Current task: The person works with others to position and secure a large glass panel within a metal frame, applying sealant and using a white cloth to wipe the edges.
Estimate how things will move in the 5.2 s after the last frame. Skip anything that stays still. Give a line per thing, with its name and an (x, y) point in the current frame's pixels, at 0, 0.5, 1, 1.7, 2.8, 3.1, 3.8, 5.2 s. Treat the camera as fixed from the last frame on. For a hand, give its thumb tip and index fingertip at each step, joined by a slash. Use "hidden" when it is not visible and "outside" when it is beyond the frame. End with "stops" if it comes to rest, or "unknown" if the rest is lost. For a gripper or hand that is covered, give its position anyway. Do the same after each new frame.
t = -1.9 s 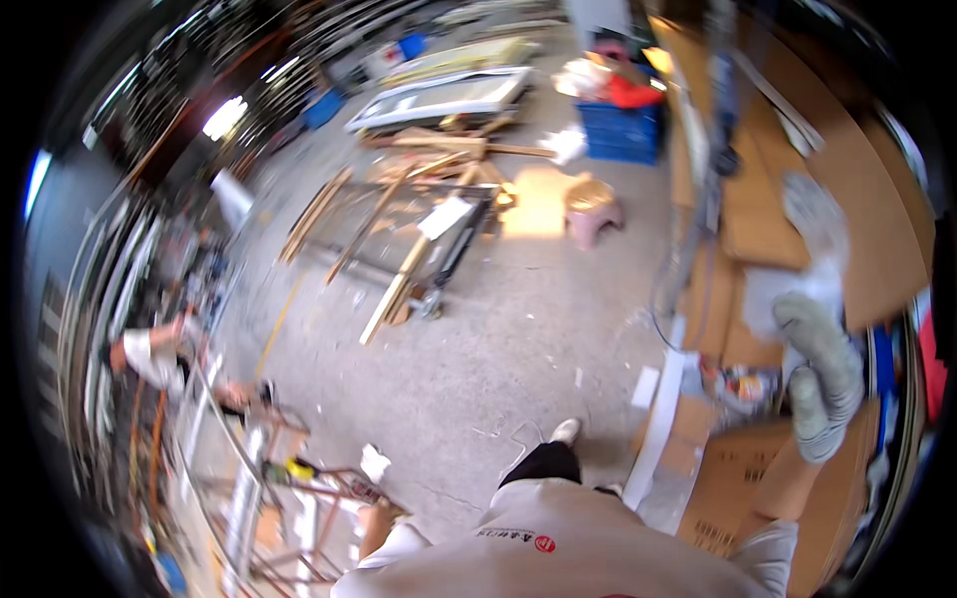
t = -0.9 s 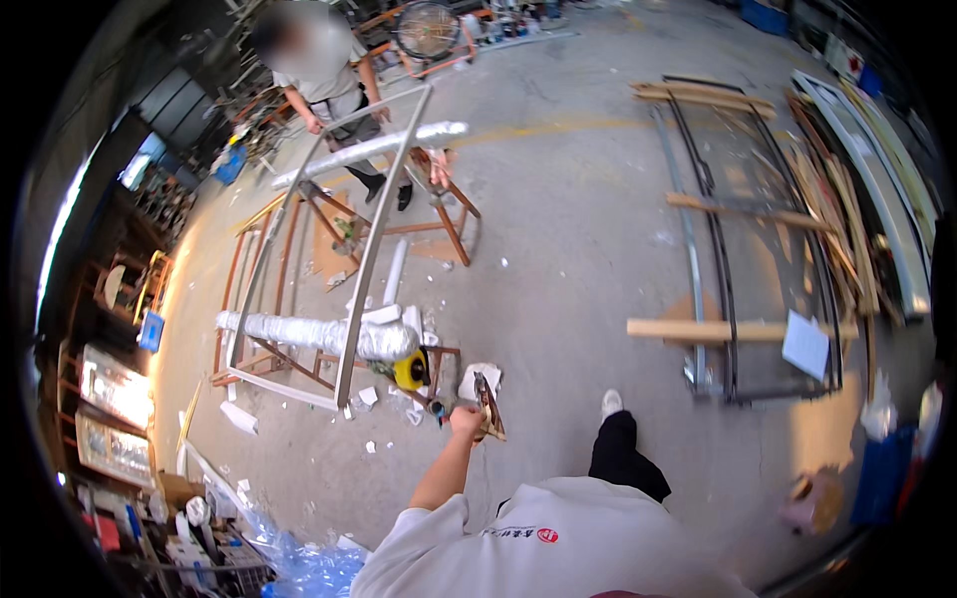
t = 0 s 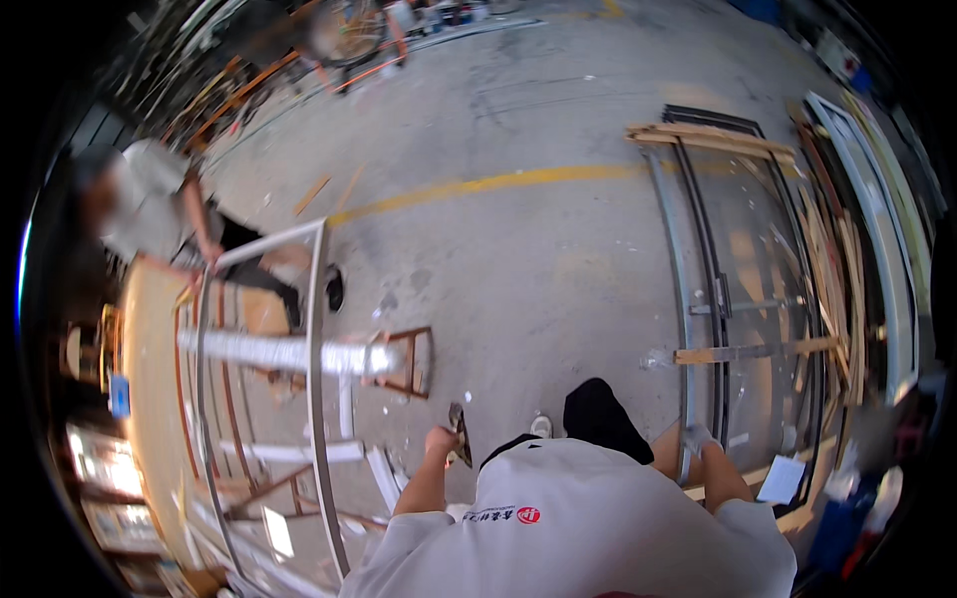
flat brown scrap piece: (461, 435) (465, 274) (468, 174) (548, 48) (627, 5) outside outside outside
left hand: (455, 439)/(452, 437) (457, 274)/(452, 283) (474, 172)/(464, 174) (546, 46)/(537, 47) (632, 7)/(625, 6) (646, 1)/(641, 1) outside outside
right hand: (683, 436)/(683, 439) (662, 268)/(664, 273) (650, 141)/(654, 149) (665, 41)/(666, 46) (726, 22)/(726, 25) (728, 3)/(729, 7) (748, 14)/(749, 17) outside

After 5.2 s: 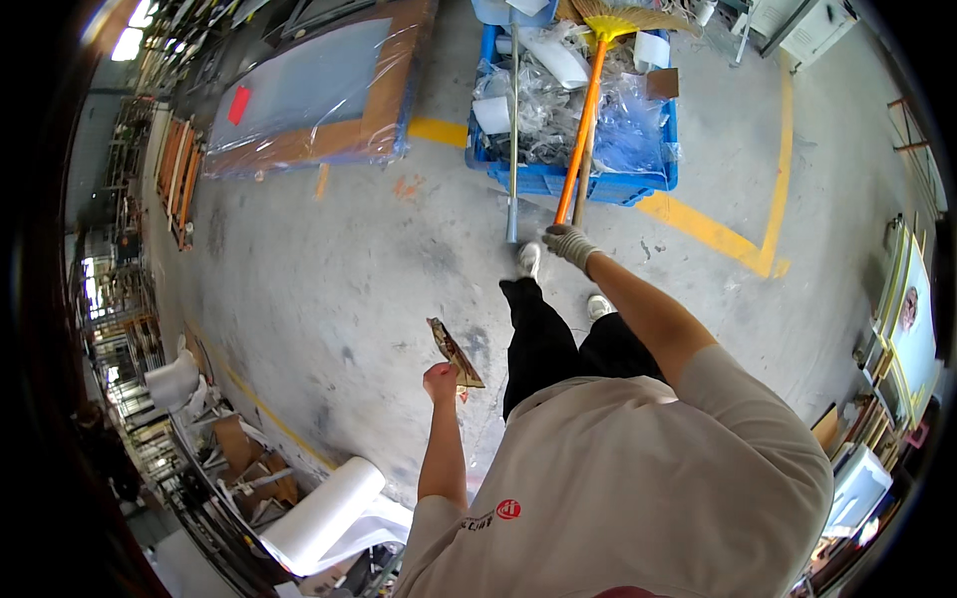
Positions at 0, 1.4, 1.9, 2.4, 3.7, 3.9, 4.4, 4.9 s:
left hand: (454, 364)/(450, 365) (453, 198)/(450, 195) (436, 224)/(445, 231) (437, 207)/(446, 213) (619, 386)/(623, 380) (644, 403)/(649, 394) (684, 482)/(686, 476) (672, 559)/(675, 554)
right hand: (542, 239)/(544, 239) (500, 178)/(500, 182) (499, 178)/(500, 179) (503, 175)/(502, 173) (470, 473)/(467, 467) (475, 452)/(474, 447) (511, 511)/(508, 503) (567, 566)/(563, 560)

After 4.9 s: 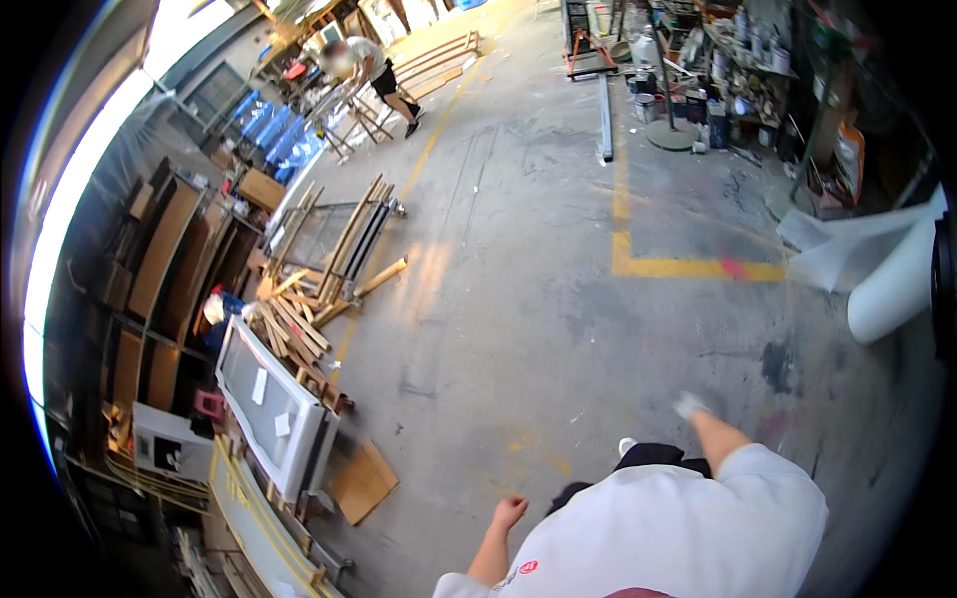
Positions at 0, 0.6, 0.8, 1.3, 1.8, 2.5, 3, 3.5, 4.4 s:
left hand: (522, 505)/(519, 505) (469, 360)/(470, 365) (439, 219)/(440, 223) (426, 295)/(430, 297) (392, 157)/(395, 160) (388, 189)/(390, 188) (352, 142)/(353, 144) (350, 174)/(352, 174) (310, 163)/(311, 165)
right hand: (671, 405)/(676, 401) (642, 302)/(650, 304) (660, 294)/(669, 298) (453, 130)/(457, 132) (523, 148)/(527, 151) (389, 112)/(391, 113) (429, 118)/(429, 119) (344, 127)/(346, 129) (336, 138)/(339, 139)

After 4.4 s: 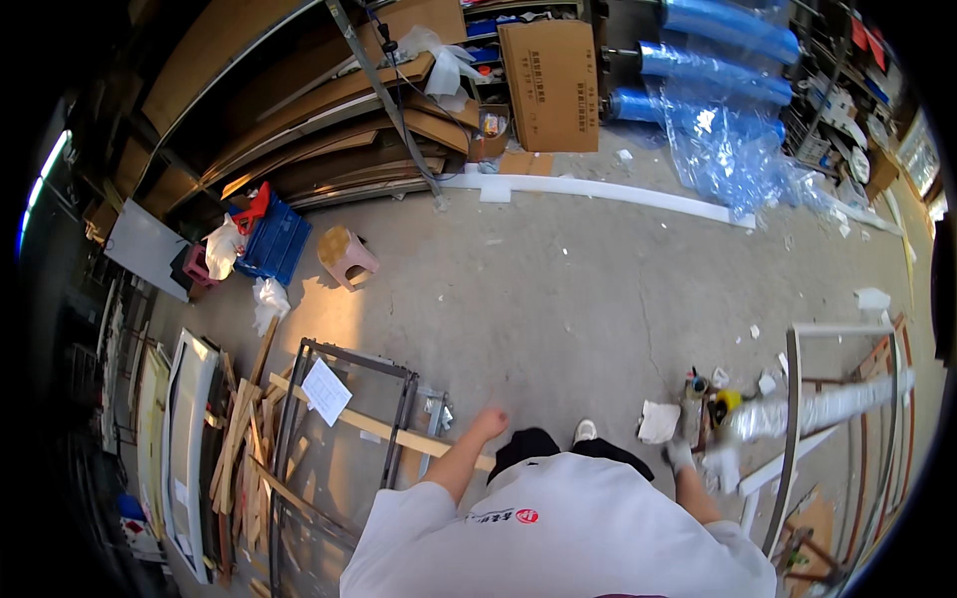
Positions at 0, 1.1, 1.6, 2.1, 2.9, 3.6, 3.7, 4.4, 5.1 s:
clear plastic bag of small parts: (414, 45) (414, 45) (416, 40) (397, 77) (403, 62) hidden hidden hidden hidden
small black adhesive pad: hidden hidden hidden hidden hidden (580, 86) (604, 106) (683, 177) (724, 279)
left hand: (504, 421)/(500, 421) (507, 128)/(501, 130) (456, 54)/(449, 57) (403, 75)/(397, 75) (411, 57)/(406, 63) (582, 82)/(580, 89) (607, 102)/(603, 107) (687, 180)/(678, 176) (728, 286)/(717, 278)
right hand: (661, 445)/(662, 447) (646, 226)/(650, 230) (601, 120)/(601, 125) (599, 145)/(600, 150) (590, 125)/(591, 130) (574, 79)/(582, 82) (597, 103)/(604, 108) (675, 165)/(679, 171) (717, 271)/(722, 279)

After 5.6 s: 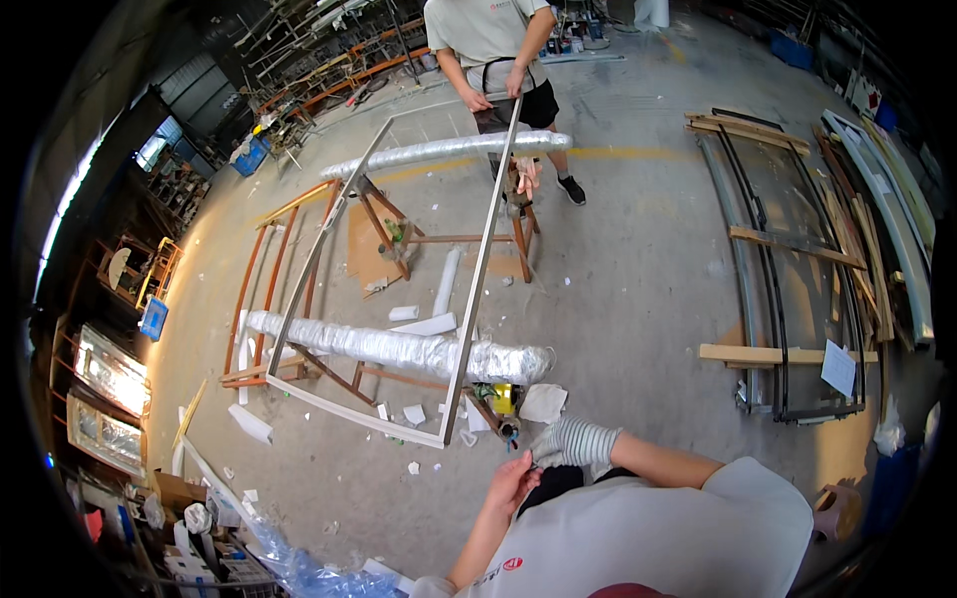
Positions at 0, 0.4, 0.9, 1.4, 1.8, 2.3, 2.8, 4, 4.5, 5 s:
small black adhesive pad: (531, 457) (511, 411) (498, 371) (499, 360) (491, 358) (480, 362) hidden (477, 351) stops
small black adhesive pad: hidden hidden hidden hidden hidden hidden (480, 391) (487, 455) stops
left hand: (526, 452)/(535, 466) (508, 413)/(516, 427) (495, 379)/(509, 386) (495, 372)/(509, 377) (487, 366)/(508, 372) (482, 371)/(497, 378) (467, 388)/(488, 388) (465, 456)/(487, 447) stops
right hand: (542, 466)/(533, 459) (524, 424)/(517, 419) (516, 380)/(509, 381) (518, 369)/(510, 370) (512, 362)/(501, 361) (502, 371)/(493, 366) (519, 375)/(511, 373) (491, 346)/(481, 345) (486, 343)/(482, 340) (488, 344)/(496, 336)

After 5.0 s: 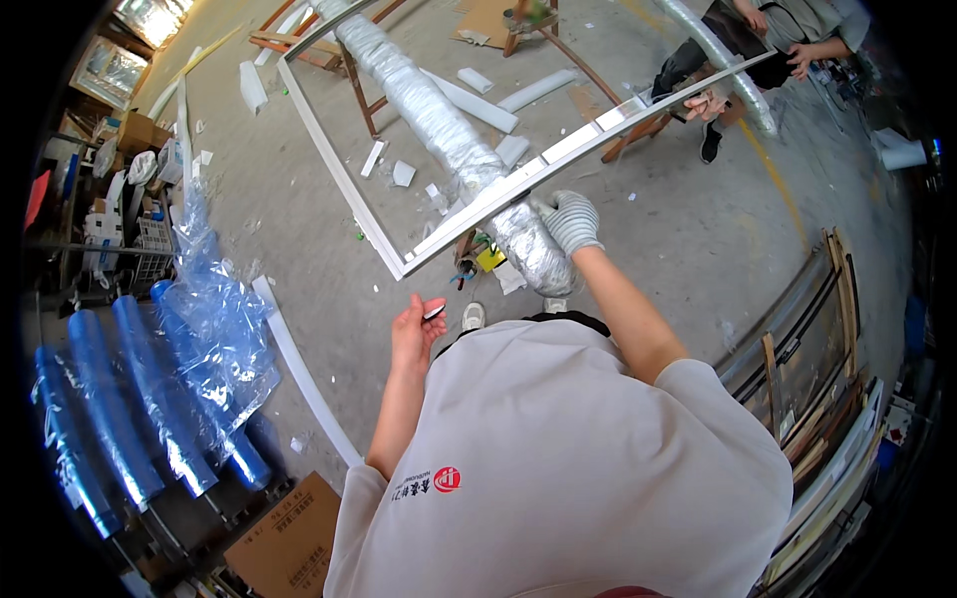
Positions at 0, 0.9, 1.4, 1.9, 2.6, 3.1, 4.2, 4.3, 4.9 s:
small black adhesive pad: (434, 312) (492, 266) (664, 249) (726, 208) (732, 119) (735, 83) (742, 79) (739, 79) (736, 73)
left hand: (412, 293)/(440, 302) (490, 262)/(494, 257) (667, 250)/(660, 246) (722, 200)/(716, 212) (730, 113)/(729, 125) (726, 76)/(727, 89) (739, 90)/(734, 97) (737, 90)/(732, 97) (740, 85)/(739, 93)
right hand: (534, 206)/(548, 204) (520, 248)/(519, 237) (675, 257)/(668, 253) (735, 216)/(730, 219) (741, 123)/(741, 131) (740, 88)/(739, 91) (750, 87)/(746, 86) (748, 87)/(744, 86) (744, 80)/(739, 77)

